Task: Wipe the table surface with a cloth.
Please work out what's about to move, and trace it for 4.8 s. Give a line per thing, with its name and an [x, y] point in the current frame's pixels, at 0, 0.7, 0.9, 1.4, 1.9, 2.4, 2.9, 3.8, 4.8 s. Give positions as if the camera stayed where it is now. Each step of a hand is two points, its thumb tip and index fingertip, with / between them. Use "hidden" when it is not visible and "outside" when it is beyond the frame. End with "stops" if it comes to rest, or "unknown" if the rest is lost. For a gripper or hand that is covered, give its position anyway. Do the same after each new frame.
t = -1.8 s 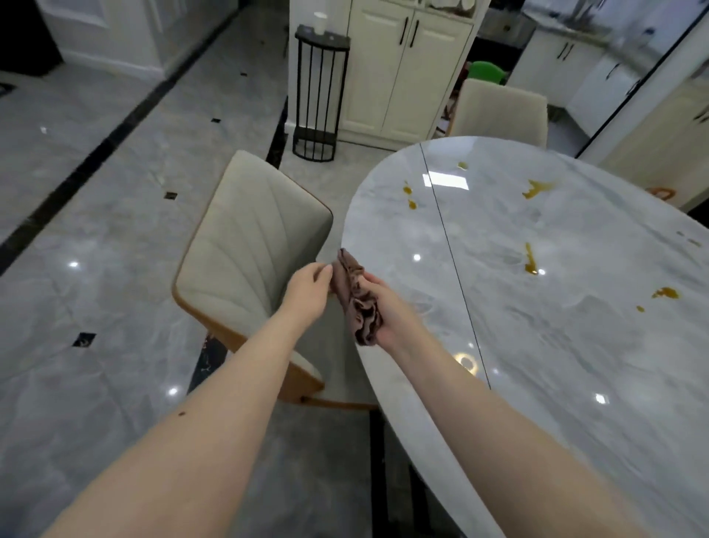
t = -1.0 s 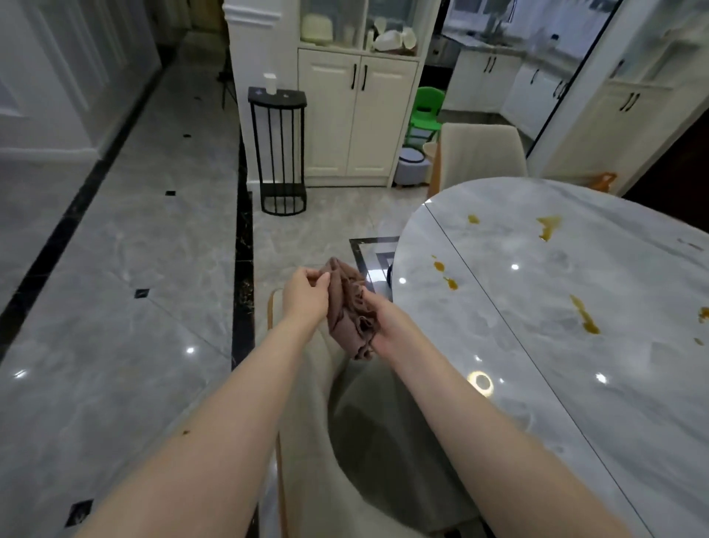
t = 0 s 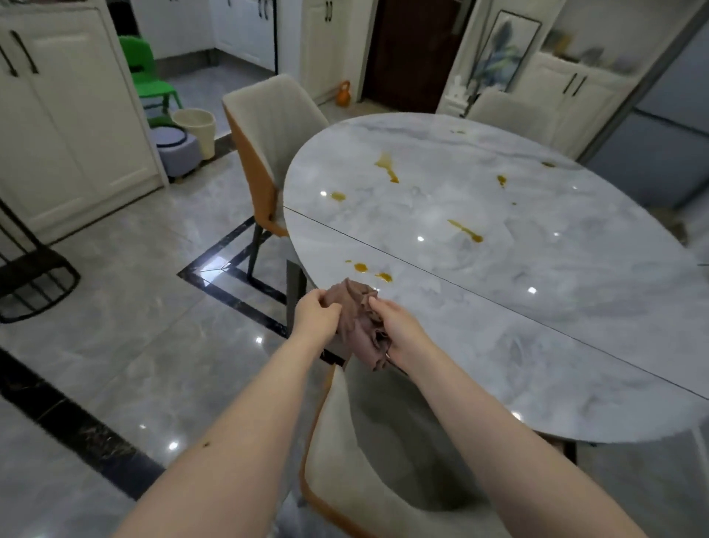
brown cloth: [359, 322] [392, 293] [381, 291] [384, 273] [388, 275] [375, 286] [366, 299] [415, 282] [376, 237]
left hand: [335, 302]/[337, 295] [393, 265]/[392, 259] [368, 257]/[371, 255] [319, 240]/[327, 234] [313, 243]/[326, 232] [316, 239]/[327, 230] [318, 242]/[327, 235] [342, 249]/[348, 236] [311, 195]/[314, 189]
right hand: [369, 300]/[360, 302] [407, 291]/[414, 293] [394, 281]/[407, 276] [370, 257]/[394, 253] [374, 261]/[392, 254] [357, 275]/[378, 268] [349, 287]/[371, 281] [402, 264]/[424, 262] [360, 223]/[378, 218]

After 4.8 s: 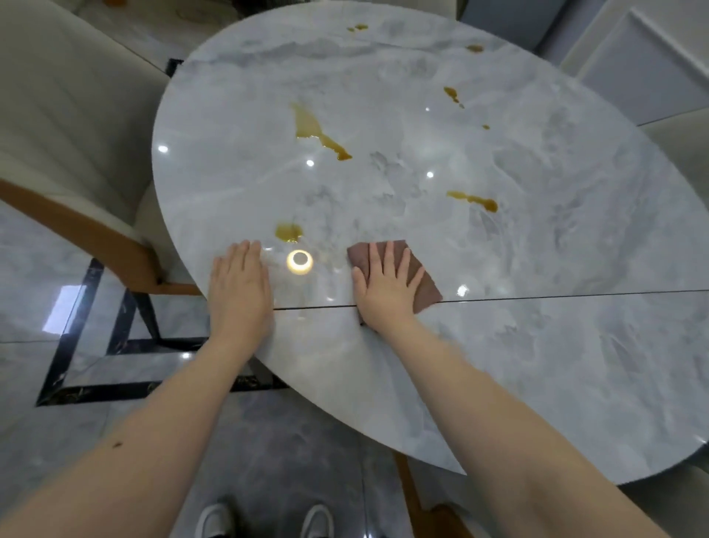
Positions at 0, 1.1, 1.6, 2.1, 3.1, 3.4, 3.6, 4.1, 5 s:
brown cloth: [391, 280] [327, 220] [323, 225] [335, 225] [309, 158] [339, 149] [309, 152] [329, 134] [319, 131]
left hand: [257, 266]/[251, 245] [207, 194]/[201, 175] [207, 192]/[201, 172] [207, 191]/[202, 175] [240, 129]/[234, 116] [239, 131]/[234, 113] [239, 131]/[235, 114] [236, 110]/[234, 108] [238, 120]/[238, 107]
right hand: [357, 269]/[374, 243] [300, 210]/[313, 191] [296, 218]/[309, 196] [306, 216]/[324, 197] [279, 155]/[293, 139] [312, 139]/[329, 127] [280, 145]/[298, 128] [303, 125]/[320, 111] [291, 126]/[300, 110]

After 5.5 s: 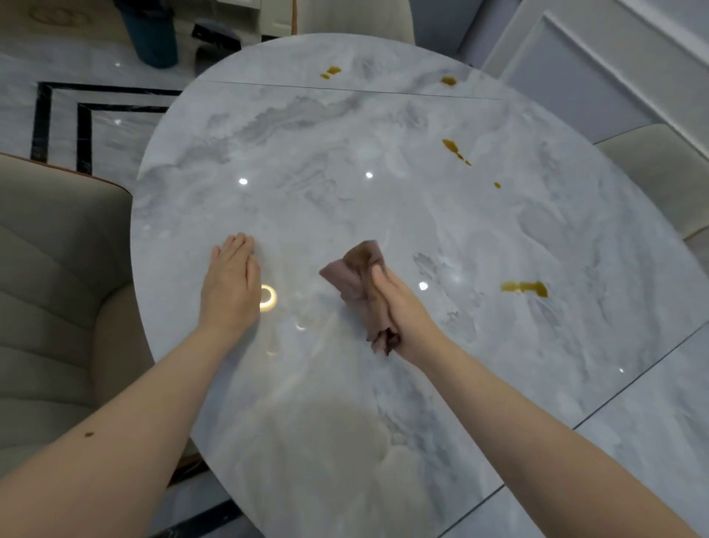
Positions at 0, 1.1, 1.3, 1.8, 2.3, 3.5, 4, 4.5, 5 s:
brown cloth: [364, 291] [289, 262] [330, 324] [312, 328] [300, 294] [373, 320] [385, 364] [520, 364] [552, 286]
left hand: [246, 256]/[244, 236] [234, 262]/[224, 237] [233, 262]/[224, 238] [231, 261]/[225, 240] [219, 258]/[217, 239] [261, 350]/[234, 304] [289, 342]/[266, 302] [468, 330]/[454, 264] [476, 316]/[455, 237]
right hand: [371, 268]/[352, 268] [288, 273]/[270, 252] [332, 336]/[307, 321] [310, 346]/[290, 317] [297, 310]/[282, 279] [367, 333]/[357, 299] [387, 374]/[372, 348] [504, 359]/[517, 334] [540, 279]/[547, 264]

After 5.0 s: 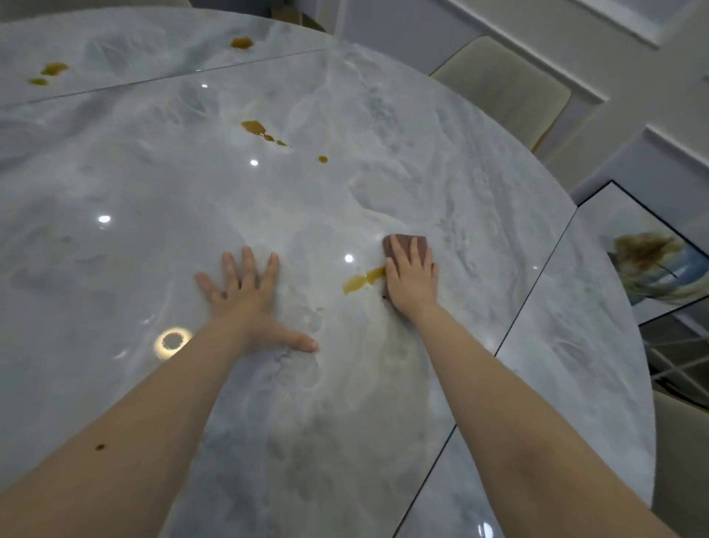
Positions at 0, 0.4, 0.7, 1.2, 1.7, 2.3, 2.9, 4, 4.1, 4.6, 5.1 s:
brown cloth: [405, 261] [389, 300] [343, 279] [338, 302] [345, 321] [356, 395] [404, 440] [369, 240] [350, 256] [418, 401] [339, 505]
left hand: [316, 346]/[271, 252] [319, 347]/[272, 252] [319, 350]/[273, 252] [287, 402]/[265, 283] [299, 424]/[273, 299] [301, 425]/[275, 298] [298, 432]/[282, 300] [317, 358]/[290, 253] [317, 356]/[290, 252] [306, 445]/[274, 344] [282, 508]/[257, 437]
right hand: [390, 259]/[396, 237] [376, 304]/[372, 276] [330, 287]/[327, 260] [325, 312]/[321, 281] [331, 330]/[331, 297] [346, 418]/[331, 377] [401, 467]/[384, 419] [354, 246]/[354, 221] [338, 265]/[334, 239] [404, 416]/[398, 372] [339, 522]/[321, 481]

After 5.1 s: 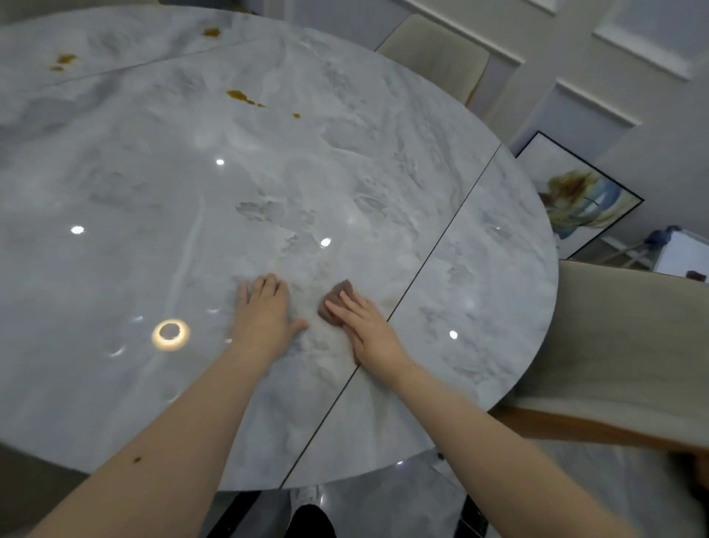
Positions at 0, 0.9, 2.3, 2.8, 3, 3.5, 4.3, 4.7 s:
brown cloth: [343, 311] [107, 355] outside outside outside outside outside [17, 32]
left hand: [307, 316]/[283, 281] [19, 339]/[19, 332] outside outside outside outside outside [32, 12]/[56, 4]
right hand: [345, 319]/[330, 300] [90, 321]/[85, 341] outside outside outside outside outside [24, 38]/[18, 32]

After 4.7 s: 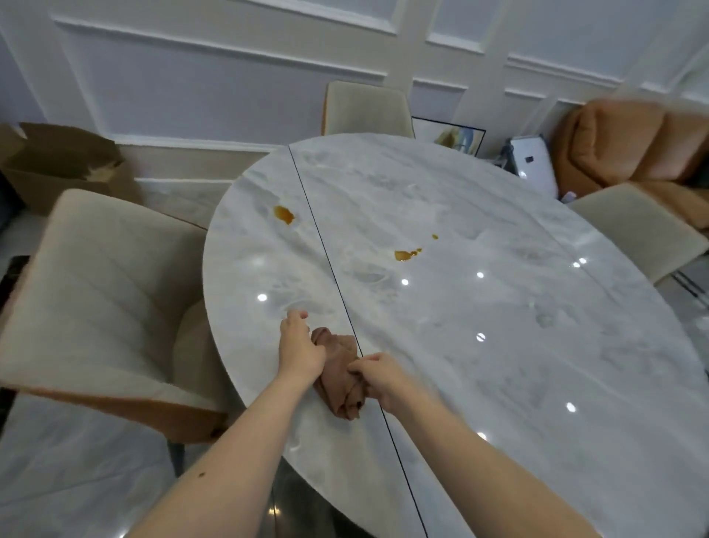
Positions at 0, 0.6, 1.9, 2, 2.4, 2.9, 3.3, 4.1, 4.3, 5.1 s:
brown cloth: [340, 372] [346, 371] [322, 324] [302, 329] [349, 354] [350, 332] [297, 291] [298, 206] [276, 204] [266, 224]
left hand: [320, 343]/[305, 315] [277, 327]/[266, 300] [255, 313]/[248, 295] [252, 311]/[247, 294] [252, 316]/[247, 297] [243, 292]/[243, 279] [236, 256]/[229, 241] [236, 215]/[223, 203] [234, 213]/[225, 202] [230, 210]/[224, 202]
right hand: [349, 370]/[351, 370] [316, 367]/[332, 354] [300, 327]/[306, 307] [278, 337]/[284, 315] [326, 357]/[334, 335] [328, 335]/[334, 316] [284, 302]/[280, 283] [278, 205]/[290, 193] [263, 209]/[259, 196] [258, 230]/[251, 223]

